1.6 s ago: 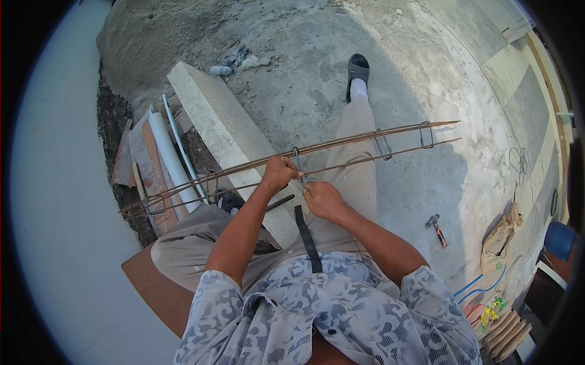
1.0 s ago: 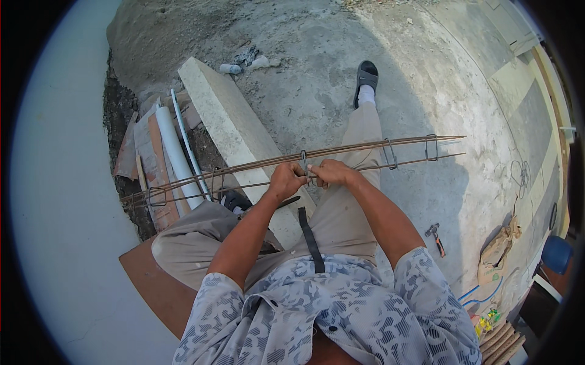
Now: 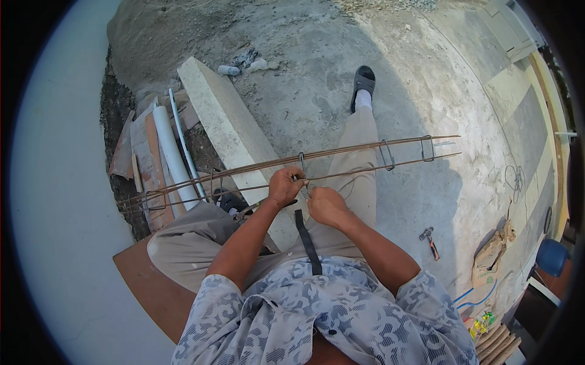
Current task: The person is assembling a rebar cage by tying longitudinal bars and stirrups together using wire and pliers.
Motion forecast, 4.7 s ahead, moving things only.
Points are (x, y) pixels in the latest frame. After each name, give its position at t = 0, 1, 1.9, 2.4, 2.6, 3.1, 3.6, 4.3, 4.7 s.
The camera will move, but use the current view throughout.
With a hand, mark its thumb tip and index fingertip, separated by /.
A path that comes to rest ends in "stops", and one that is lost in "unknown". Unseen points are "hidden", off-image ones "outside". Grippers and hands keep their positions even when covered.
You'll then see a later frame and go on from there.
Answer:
long-handled pliers: (250, 209) (250, 209) (250, 209) (250, 209) (250, 209) (250, 209) (250, 209) (250, 209) (269, 209)
thin tie wire: (340, 188) (309, 184) (331, 188) (336, 184) (342, 176) (346, 159) (348, 160) (341, 174) (323, 178)
left hand: (306, 182)/(302, 178) (305, 183)/(307, 178) (300, 181)/(307, 176) (298, 182)/(305, 177) (299, 184)/(303, 177) (309, 184)/(303, 176) (310, 184)/(298, 165) (306, 182)/(300, 166) (292, 179)/(300, 169)
right hand: (310, 200)/(312, 200) (311, 186)/(313, 181) (320, 209)/(324, 211) (315, 201)/(318, 200) (308, 189)/(309, 190) (304, 161)/(307, 160) (310, 154)/(309, 154) (309, 198)/(310, 191) (275, 214)/(266, 201)

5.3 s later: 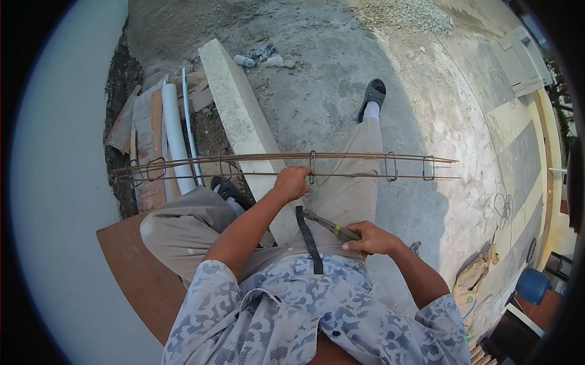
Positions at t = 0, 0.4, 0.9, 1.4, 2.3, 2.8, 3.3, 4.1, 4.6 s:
long-handled pliers: (334, 228) (353, 186) (341, 174) (336, 176) (333, 191) (334, 189) (339, 183) (357, 205) (365, 185)
thin tie wire: (334, 172) (334, 172) (333, 168) (331, 172) (337, 187) (344, 185) (333, 187) (344, 193) (344, 193)
left hand: (307, 188)/(308, 175) (313, 184)/(307, 181) (315, 184)/(309, 180) (315, 184)/(308, 179) (318, 164)/(314, 163) (320, 163)/(312, 167) (319, 161)/(312, 166) stops
right hand: (349, 245)/(347, 241) (372, 202)/(365, 189) (364, 178)/(349, 166) (355, 178)/(343, 166) (351, 206)/(345, 187) (350, 203)/(346, 189) (356, 186)/(353, 184) (378, 219)/(367, 209) (377, 206)/(376, 182)

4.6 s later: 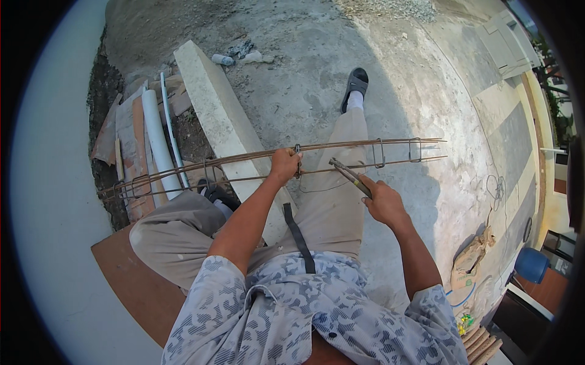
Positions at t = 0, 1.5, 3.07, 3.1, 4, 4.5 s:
long-handled pliers: (353, 178) (331, 178) (325, 200) (325, 200) (339, 197) (330, 208)
thin tie wire: (329, 188) (321, 186) (331, 173) stops
left hand: (301, 154)/(299, 160) (303, 152)/(300, 161) (300, 167)/(304, 158) (301, 171)/(308, 157) (331, 197)/(336, 194) (335, 203)/(344, 189)
right hand: (366, 199)/(364, 173) (358, 189)/(341, 176) (325, 224)/(330, 218) (325, 224)/(331, 218) (338, 217)/(355, 196) (334, 210)/(333, 227)

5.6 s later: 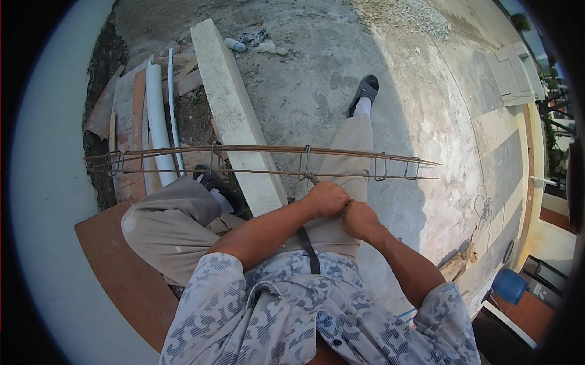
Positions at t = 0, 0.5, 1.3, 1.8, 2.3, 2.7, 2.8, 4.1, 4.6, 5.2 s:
long-handled pliers: (338, 203) (336, 206) (336, 207) (327, 209) (294, 186) (289, 189) (290, 189) (230, 109) stops
thin tie wire: (342, 174) (345, 173) (344, 173) (344, 173) (344, 173) (321, 167) (324, 167) (374, 173) (379, 161) (386, 159)
left hand: (340, 203)/(341, 200) (343, 210)/(348, 203) (336, 213)/(342, 207) (317, 211)/(324, 202) (293, 183)/(299, 179) (291, 189)/(294, 187) (292, 187)/(295, 185) (211, 114)/(203, 117) (201, 149)/(197, 156) (197, 149)/(188, 147)
right hand: (346, 220)/(352, 212) (331, 227)/(338, 229) (336, 231)/(345, 227) (335, 225)/(334, 222) (307, 203)/(297, 193) (333, 181)/(327, 182) (341, 178)/(333, 177) (391, 166)/(395, 166) (388, 160)/(390, 162) (393, 159)/(394, 160)

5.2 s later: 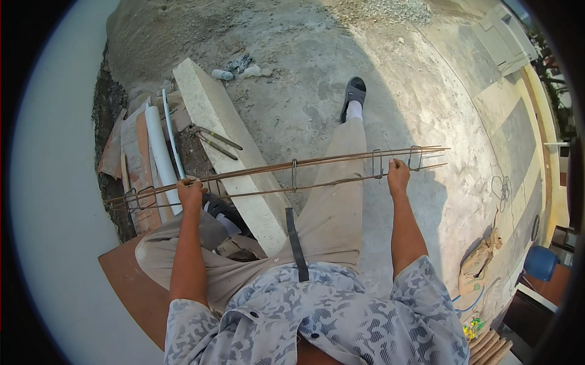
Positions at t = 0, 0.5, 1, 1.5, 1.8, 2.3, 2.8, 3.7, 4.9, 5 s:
rebar cage with stirrups: (294, 174) (304, 174) (286, 180) (267, 180) (235, 183) (229, 193) (231, 196) (232, 192) (227, 192) (226, 194)
thin tie wire: (388, 160) (386, 162) (382, 156) (375, 144) (346, 145) (328, 155) (317, 157) (313, 168) (356, 167) (357, 166)
left hand: (200, 178)/(192, 177) (211, 173)/(208, 170) (193, 179)/(190, 174) (175, 188)/(172, 183) (151, 194)/(150, 186) (153, 201)/(153, 196) (165, 197)/(168, 201) (277, 172)/(276, 161) (280, 166)/(278, 164) (281, 165)/(279, 164)
right hand: (392, 159)/(395, 160) (385, 165)/(384, 168) (380, 167)/(379, 170) (373, 159)/(372, 165) (342, 158)/(341, 164) (323, 169)/(323, 174) (321, 170)/(323, 177) (315, 177)/(317, 183) (364, 165)/(359, 172) (364, 166)/(359, 173)

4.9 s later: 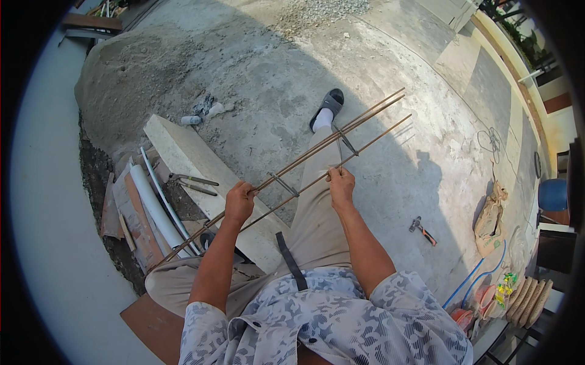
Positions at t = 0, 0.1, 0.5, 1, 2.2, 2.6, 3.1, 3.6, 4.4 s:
thin tie wire: (327, 171) (328, 170) (311, 170) (279, 175) (280, 183) (280, 190) (278, 201) (273, 206) (279, 201)
left hand: (255, 192)/(253, 191) (255, 191)/(253, 190) (256, 190)/(254, 189) (255, 189)/(254, 185) (261, 172)/(259, 175) (259, 173)/(257, 171) (245, 172)/(243, 172) (241, 174)/(239, 173) (232, 180)/(236, 181)
right hand: (331, 167)/(329, 175) (331, 168)/(329, 176) (310, 183)/(313, 184) (293, 193)/(296, 191) (296, 195)/(299, 197) (301, 208)/(303, 208) (305, 216)/(306, 216) (301, 219)/(303, 215) (310, 208)/(312, 207)

